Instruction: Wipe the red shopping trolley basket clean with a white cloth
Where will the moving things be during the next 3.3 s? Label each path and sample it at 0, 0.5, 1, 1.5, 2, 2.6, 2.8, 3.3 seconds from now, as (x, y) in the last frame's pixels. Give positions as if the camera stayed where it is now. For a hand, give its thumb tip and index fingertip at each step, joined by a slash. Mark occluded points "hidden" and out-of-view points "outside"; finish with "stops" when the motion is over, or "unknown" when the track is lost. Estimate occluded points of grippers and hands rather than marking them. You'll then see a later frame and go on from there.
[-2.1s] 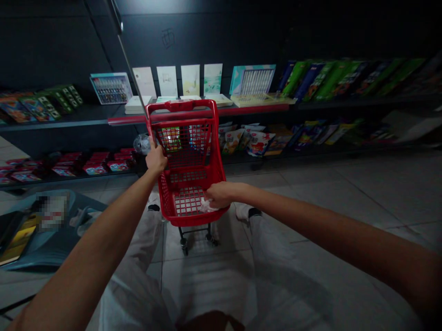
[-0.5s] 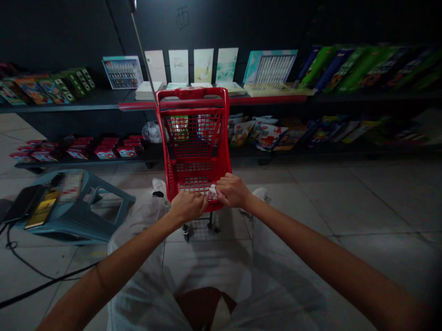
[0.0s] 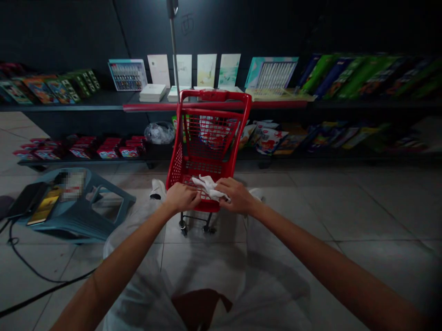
red shopping trolley: (206, 154) (214, 153) (217, 153) (211, 152) (209, 155) (215, 155) (217, 153) (219, 153)
white cloth: (209, 188) (207, 183) (197, 181) (189, 168) (215, 152) (231, 146) stops
left hand: (200, 194)/(193, 200) (194, 181)/(188, 186) (182, 176)/(180, 180) (163, 170)/(169, 168) (159, 168)/(166, 164) (163, 157)/(168, 155) (183, 157)/(181, 154) (199, 159)/(191, 169)
right hand: (220, 198)/(214, 194) (214, 192)/(209, 187) (200, 190)/(195, 180) (198, 180)/(192, 172) (222, 156)/(219, 149) (235, 147)/(235, 144) stops

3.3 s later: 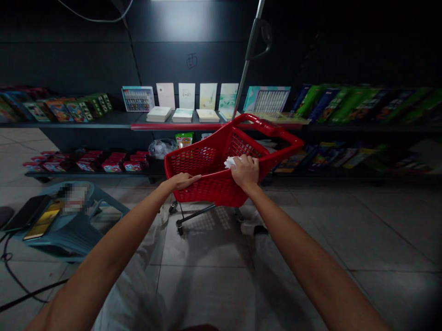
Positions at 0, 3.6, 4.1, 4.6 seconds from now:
white cloth: (230, 163) (218, 166) (203, 170) (224, 171)
right hand: (233, 164)/(233, 162) (218, 168)/(222, 167) (202, 170)/(206, 169) unknown

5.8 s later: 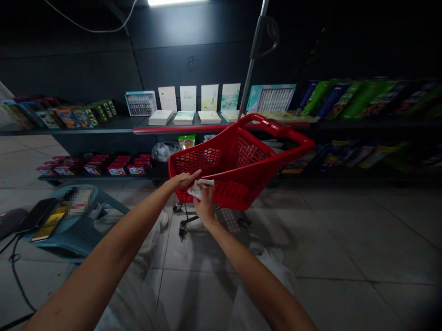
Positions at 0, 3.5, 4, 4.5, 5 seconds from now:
white cloth: (200, 188) (210, 199) (195, 202) (180, 205) (253, 194)
right hand: (196, 197)/(197, 185) (209, 197)/(213, 196) unknown

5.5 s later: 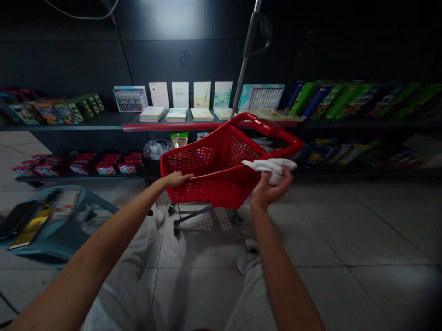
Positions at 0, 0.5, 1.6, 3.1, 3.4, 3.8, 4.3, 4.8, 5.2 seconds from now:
red shopping trolley: (216, 171) (221, 174) (210, 173) (206, 176) (204, 178) (203, 177) (207, 173) stops
white cloth: (271, 168) (216, 172) (220, 170) (234, 166) (234, 166) (233, 167) (257, 164) (250, 167) (249, 170)
left hand: (193, 175)/(184, 185) (188, 177)/(177, 185) (159, 170)/(154, 179) (157, 168)/(157, 173) unknown
right hand: (268, 172)/(278, 167) (216, 181)/(216, 173) (228, 171)/(230, 168) (237, 169)/(242, 168) (237, 169)/(243, 168) (239, 171)/(242, 170) (262, 168)/(263, 170) (254, 170)/(255, 171) (251, 173)/(250, 169)

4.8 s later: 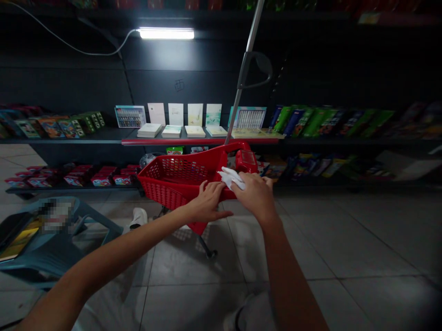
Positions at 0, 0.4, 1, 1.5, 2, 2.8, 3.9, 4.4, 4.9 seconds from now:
red shopping trolley: (195, 185) (196, 185) (194, 183) (199, 185) (203, 186) (204, 188) (188, 190) (180, 191) (175, 192)
white cloth: (231, 178) (230, 182) (231, 172) (254, 162) (244, 168) (215, 175) (228, 182) (213, 184) (203, 189)
left hand: (230, 214)/(229, 185) (230, 204)/(224, 189) (198, 188)/(198, 194) (191, 185)/(186, 195) (185, 184)/(183, 194) (185, 184)/(186, 193) (175, 179)/(172, 185) (186, 182)/(180, 183) (173, 182)/(171, 181)
right hand: (234, 181)/(236, 182) (231, 184)/(232, 180) (236, 172)/(237, 169) (259, 168)/(262, 165) (248, 171)/(243, 164) (222, 170)/(212, 173) (238, 178)/(230, 177) (212, 188)/(215, 180) (199, 198)/(201, 188)

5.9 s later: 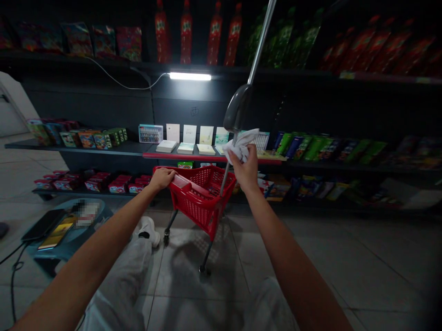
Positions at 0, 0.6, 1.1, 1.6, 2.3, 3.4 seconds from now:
white cloth: (240, 145) (220, 178) (209, 185) (196, 182) (210, 193) (228, 198)
left hand: (175, 173)/(176, 176) (206, 194)/(199, 200) (199, 196)/(192, 199) (181, 186)/(177, 192) (167, 181)/(165, 186) (161, 179)/(161, 183)
right hand: (229, 150)/(237, 145) (210, 183)/(217, 178) (201, 190)/(206, 185) (192, 190)/(195, 183) (216, 199)/(209, 192) (229, 200)/(230, 195)

